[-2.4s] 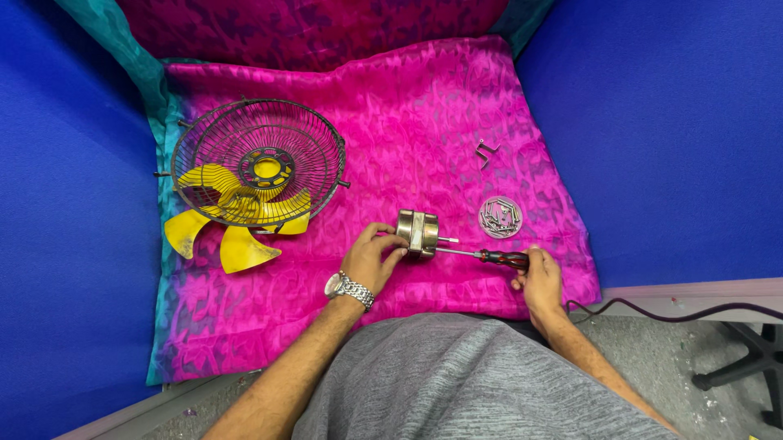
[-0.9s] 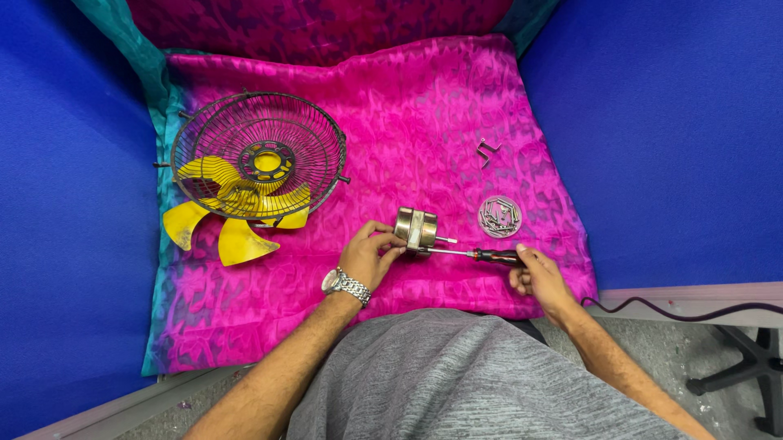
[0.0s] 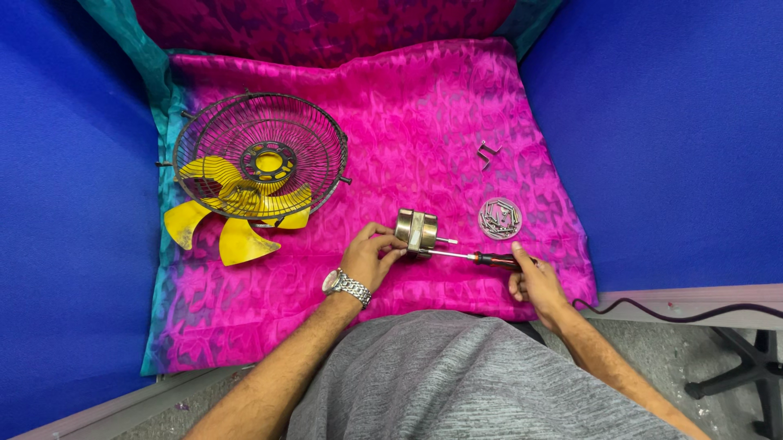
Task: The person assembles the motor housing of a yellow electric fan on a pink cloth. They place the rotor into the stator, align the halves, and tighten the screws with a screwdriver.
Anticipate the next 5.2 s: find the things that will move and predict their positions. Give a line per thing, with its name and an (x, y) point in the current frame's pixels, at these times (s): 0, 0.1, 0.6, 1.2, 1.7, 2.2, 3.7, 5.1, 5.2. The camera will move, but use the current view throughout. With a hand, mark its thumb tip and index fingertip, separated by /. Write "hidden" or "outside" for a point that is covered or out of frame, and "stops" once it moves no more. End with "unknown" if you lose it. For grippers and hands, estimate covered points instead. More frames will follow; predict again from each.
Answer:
dark-handled screwdriver: (485, 258) (483, 258) (486, 253) (485, 251) (488, 244) (486, 239) (487, 245) (490, 253) (490, 254)
right hand: (515, 248)/(501, 266) (521, 252)/(501, 268) (522, 243)/(509, 262) (519, 245)/(506, 258) (520, 247)/(512, 240) (516, 241)/(514, 241) (518, 250)/(516, 253) (514, 273)/(510, 262) (513, 272)/(510, 261)

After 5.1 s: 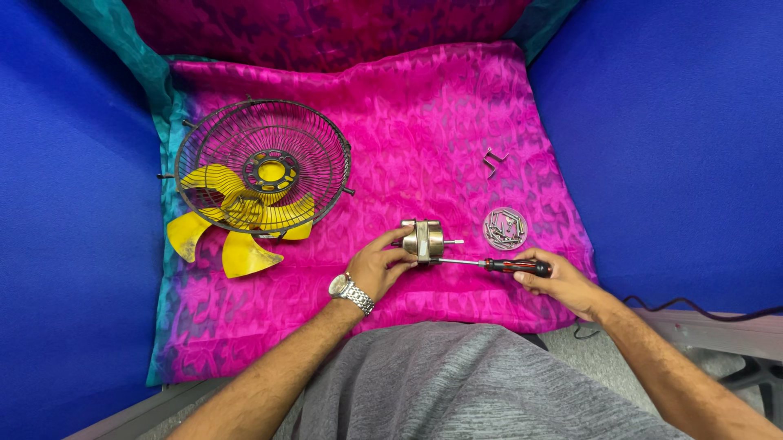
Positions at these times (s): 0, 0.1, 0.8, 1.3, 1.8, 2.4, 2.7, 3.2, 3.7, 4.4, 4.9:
dark-handled screwdriver: (494, 264) (494, 264) (492, 266) (517, 260) (486, 265) (444, 267) stops
long metal bolt: hidden hidden hidden hidden hidden hidden (508, 227) (451, 239) (437, 235) (439, 216) (435, 213)
left hand: (412, 266)/(411, 258) (413, 267)/(411, 259) (411, 264)/(407, 256) (409, 268)/(410, 256) (425, 256)/(404, 215) (431, 262)/(405, 219) (426, 270)/(411, 220) (420, 274)/(419, 222) (422, 275)/(421, 219) (420, 262)/(414, 213) (432, 230)/(423, 206)
right hand: (518, 278)/(514, 268) (517, 277)/(514, 267) (518, 263)/(512, 269) (544, 268)/(538, 264) (496, 286)/(496, 277) (497, 234)/(508, 230) (509, 227)/(514, 226) (459, 241)/(455, 239) (448, 242)/(447, 236) (444, 257)/(448, 217) (450, 255)/(444, 223)

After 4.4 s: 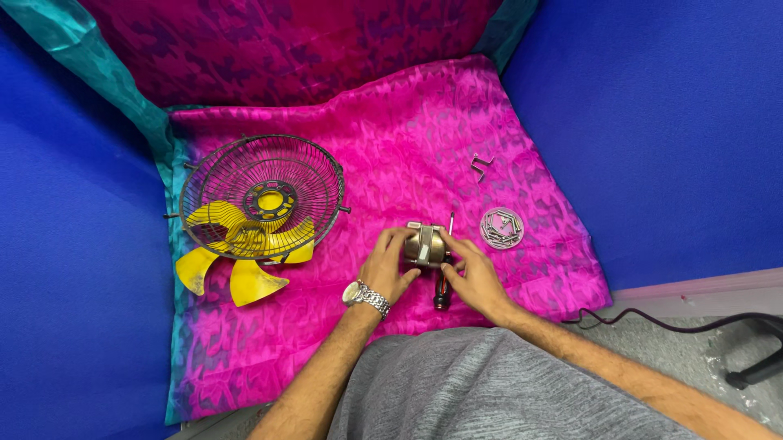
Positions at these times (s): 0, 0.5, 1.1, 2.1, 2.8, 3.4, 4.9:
small metal nut: hidden hidden hidden hidden (491, 210) (409, 231) hidden
left hand: (421, 275)/(409, 229) (428, 242)/(417, 221) (435, 247)/(420, 221) (434, 257)/(413, 230) stops
right hand: (443, 268)/(442, 228) (449, 265)/(439, 235) (441, 262)/(442, 230) (510, 221)/(512, 215) (489, 209)/(491, 207) (418, 239)/(414, 230) (437, 247)/(439, 232)

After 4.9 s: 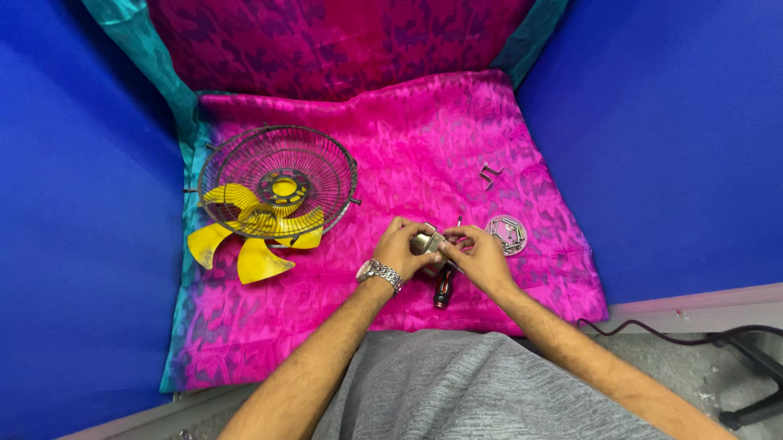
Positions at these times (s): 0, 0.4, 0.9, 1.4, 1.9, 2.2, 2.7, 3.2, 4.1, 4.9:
metal fan motor: (428, 248) (430, 248) (429, 246) (432, 261) (431, 259) (434, 257) (440, 260) (439, 254) (437, 252) (430, 262)
long metal bolt: (440, 238) (443, 238) (444, 240) (450, 252) (451, 249) (451, 246) (445, 243) (446, 241) (448, 239) hidden
small metal nut: hidden hidden (400, 203) (403, 204) (406, 205) (426, 210) hidden hidden hidden hidden
left hand: (438, 258)/(428, 231) (439, 262)/(424, 223) (440, 264)/(421, 220) (412, 219)/(414, 208) (403, 210)/(407, 204) (418, 210)/(416, 200) (440, 233)/(440, 226) (437, 239)/(439, 239) (433, 235)/(438, 222) (430, 242)/(435, 230)
right hand: (445, 245)/(447, 230) (452, 246)/(450, 238) (449, 245)/(448, 238) (441, 257)/(447, 246) (440, 257)/(447, 246) (443, 255)/(450, 243) (441, 251)/(448, 241) (443, 250)/(449, 240) (453, 246)/(453, 233) (446, 253)/(447, 242)

